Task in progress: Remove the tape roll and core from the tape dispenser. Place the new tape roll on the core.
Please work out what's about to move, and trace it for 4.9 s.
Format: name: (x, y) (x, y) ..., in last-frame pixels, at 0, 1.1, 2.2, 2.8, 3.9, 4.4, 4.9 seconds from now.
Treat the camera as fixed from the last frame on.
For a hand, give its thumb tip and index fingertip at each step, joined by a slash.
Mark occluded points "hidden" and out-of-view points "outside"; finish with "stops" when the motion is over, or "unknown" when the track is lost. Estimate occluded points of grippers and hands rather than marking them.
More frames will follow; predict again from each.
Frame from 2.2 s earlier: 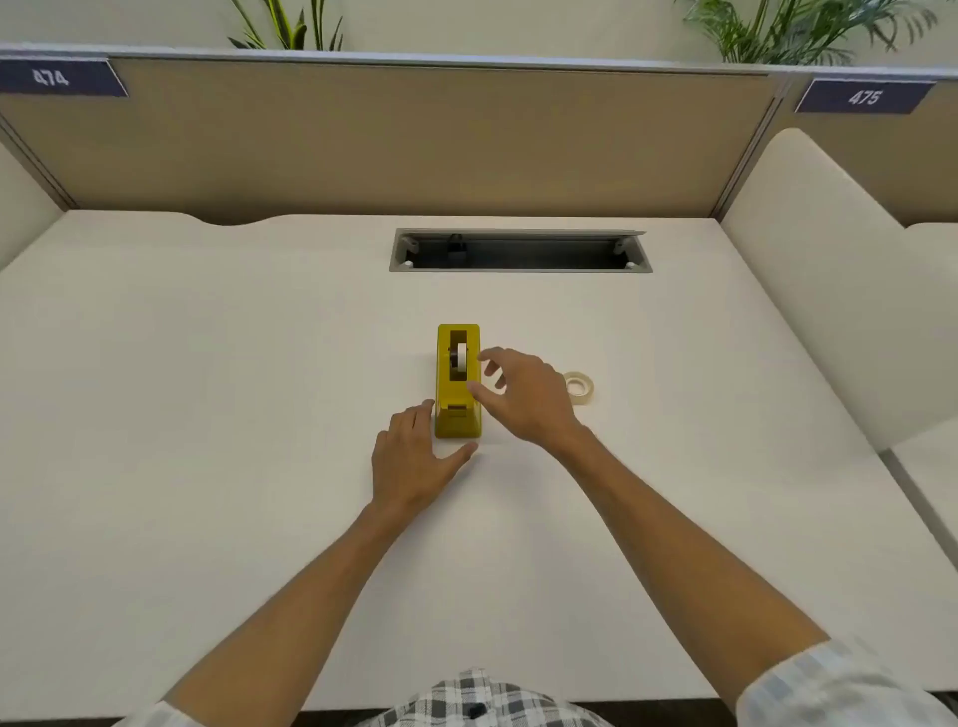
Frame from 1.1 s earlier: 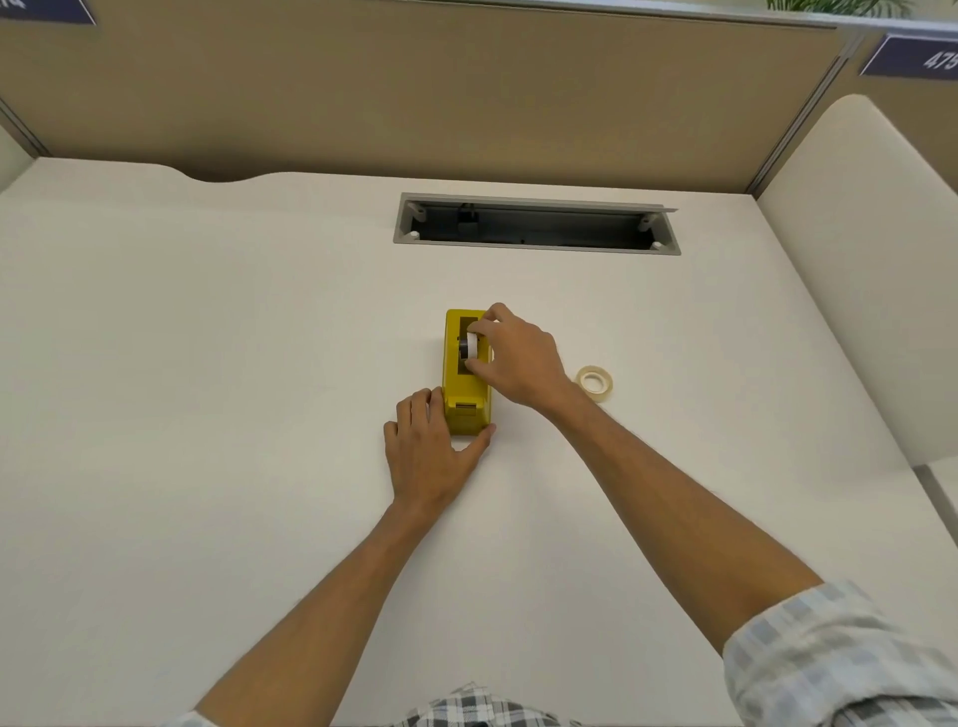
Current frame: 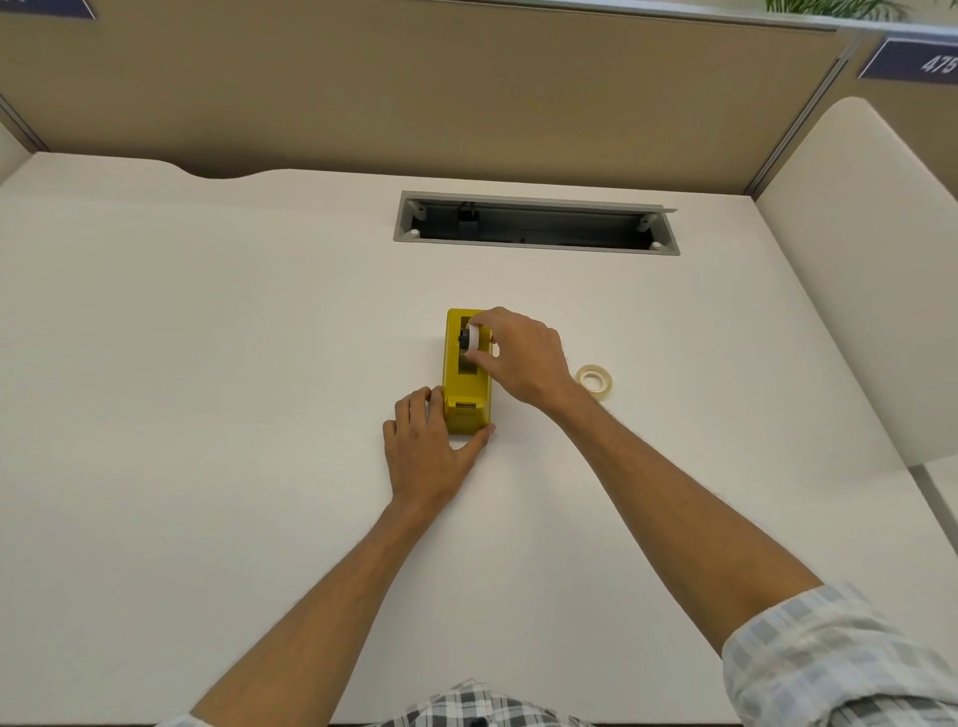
white tape roll: (473, 339) (472, 339) (476, 378) (490, 371) (552, 410) stops
black plastic tape core: (465, 339) (465, 336) (440, 382) (434, 380) (465, 394) (470, 395) (486, 391)
cream tape roll: (593, 381) (593, 381) (593, 381) (593, 381) (593, 381) (592, 380) (564, 376)
left hand: (490, 425)/(437, 396) (492, 426)/(437, 395) (444, 408)/(429, 370) (433, 381)/(428, 370) (471, 400)/(470, 372) (465, 397)/(480, 370) (485, 401)/(485, 375)
right hand: (464, 348)/(473, 318) (462, 352)/(468, 319) (473, 397)/(472, 360) (478, 387)/(485, 350) (538, 425)/(554, 397) (578, 387)/(606, 362) (556, 386)/(569, 363)

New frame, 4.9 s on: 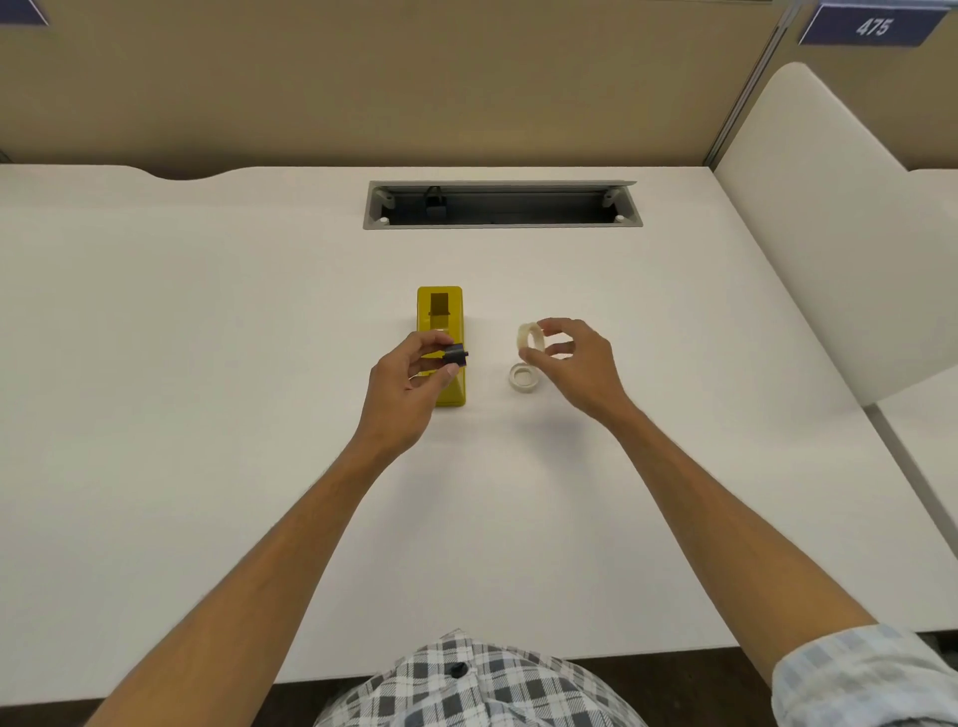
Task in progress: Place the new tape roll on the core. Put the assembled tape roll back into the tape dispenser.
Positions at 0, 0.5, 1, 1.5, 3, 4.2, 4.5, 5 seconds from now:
black plastic tape core: (454, 355) (473, 353) (469, 351) (473, 355) (441, 329) (433, 307) (433, 310) (432, 316)
cream tape roll: (530, 340) (490, 358) (481, 356) (479, 355) (440, 328) (436, 303) (436, 307) (435, 315)
left hand: (453, 366)/(452, 341) (468, 366)/(472, 334) (466, 364)/(472, 333) (467, 367)/(475, 334) (417, 359)/(408, 329) (391, 397)/(373, 362) stops
right hand: (523, 350)/(535, 328) (490, 376)/(496, 339) (482, 375)/(486, 333) (479, 372)/(495, 337) (443, 321)/(451, 334) (431, 310)/(445, 321) (433, 313)/(449, 322) (427, 317)/(439, 288)

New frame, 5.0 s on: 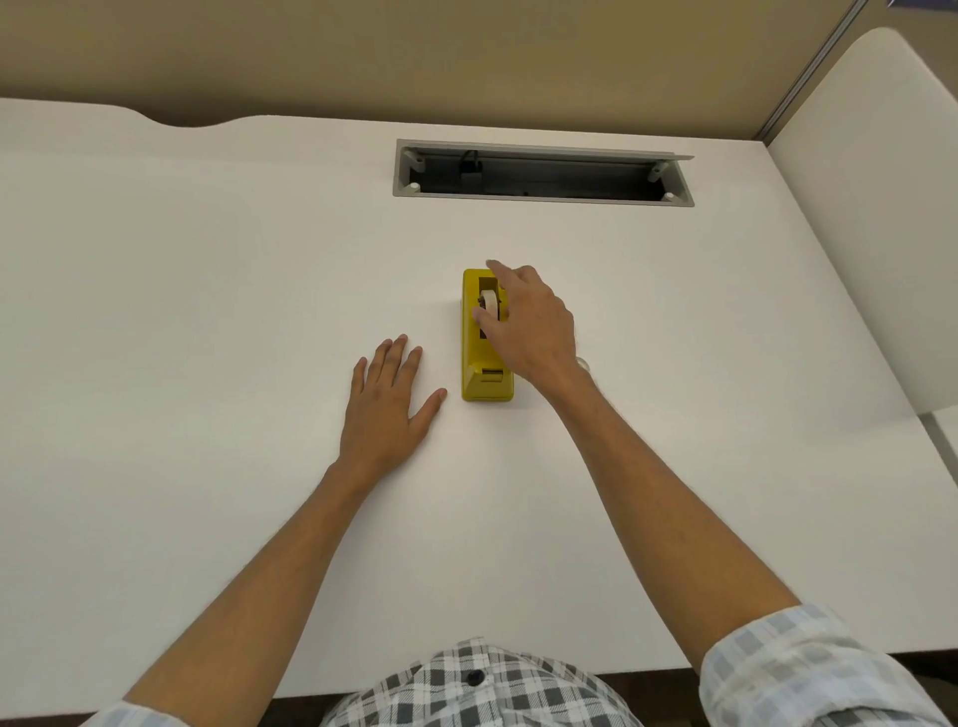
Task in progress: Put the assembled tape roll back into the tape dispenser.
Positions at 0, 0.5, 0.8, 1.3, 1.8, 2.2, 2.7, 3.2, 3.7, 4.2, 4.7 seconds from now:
left hand: (435, 389)/(414, 350) (471, 332)/(450, 293) (495, 318)/(486, 282) (496, 322)/(487, 284) (493, 317)/(487, 288) (503, 328)/(489, 278) (496, 321)/(489, 285) (497, 323)/(492, 282) (497, 324)/(494, 293) (498, 325)/(496, 295) (499, 324)/(502, 296)
right hand: (479, 306)/(492, 273) (492, 300)/(494, 290) (495, 304)/(492, 295) (497, 302)/(500, 304) (494, 291)/(495, 295) (494, 304)/(491, 294) (495, 314)/(494, 295) (497, 306)/(497, 299) (501, 302)/(504, 303) (501, 301)/(500, 305) (493, 295)/(498, 299)

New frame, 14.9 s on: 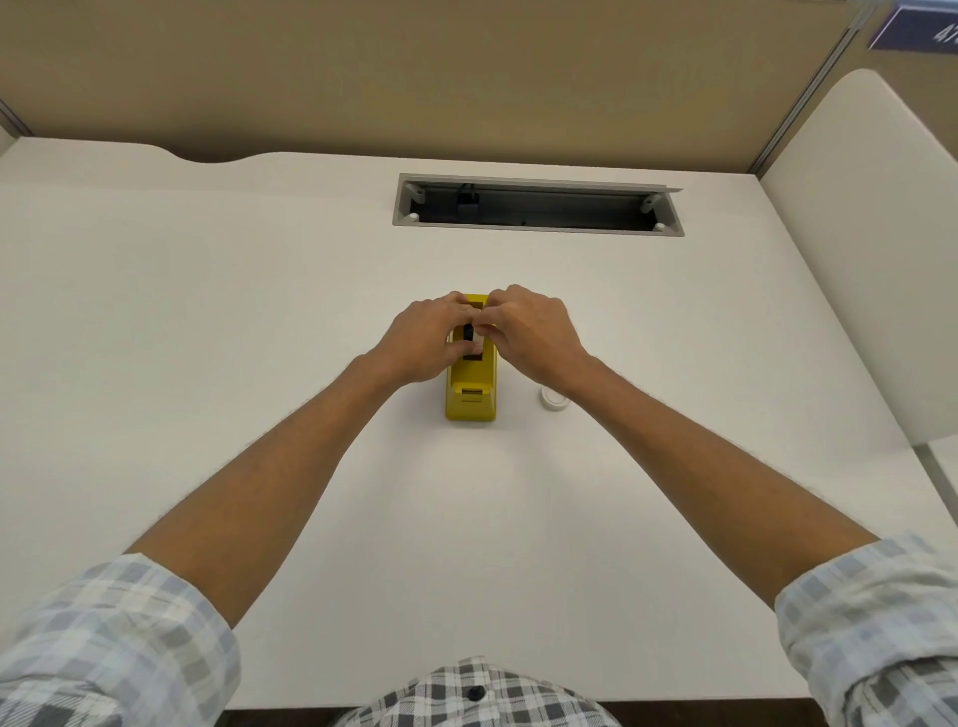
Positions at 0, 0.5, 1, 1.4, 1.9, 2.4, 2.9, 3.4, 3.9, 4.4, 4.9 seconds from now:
left hand: (480, 344)/(487, 323) (480, 346)/(485, 325) (480, 346)/(485, 325) (482, 345)/(485, 327) (481, 345)/(487, 326) (481, 346)/(485, 324) (482, 345)/(486, 322) (482, 348)/(485, 318) (482, 352)/(477, 307) (464, 350)/(453, 298) (467, 349)/(452, 299)
right hand: (478, 320)/(473, 321) (485, 319)/(488, 316) (490, 321)/(490, 320) (486, 324)/(482, 324) (486, 317)/(485, 323) (488, 314)/(487, 316) (486, 318)/(484, 321) (488, 310)/(489, 313) (488, 315)/(486, 318) (486, 336)/(486, 341) (484, 361)/(486, 363)

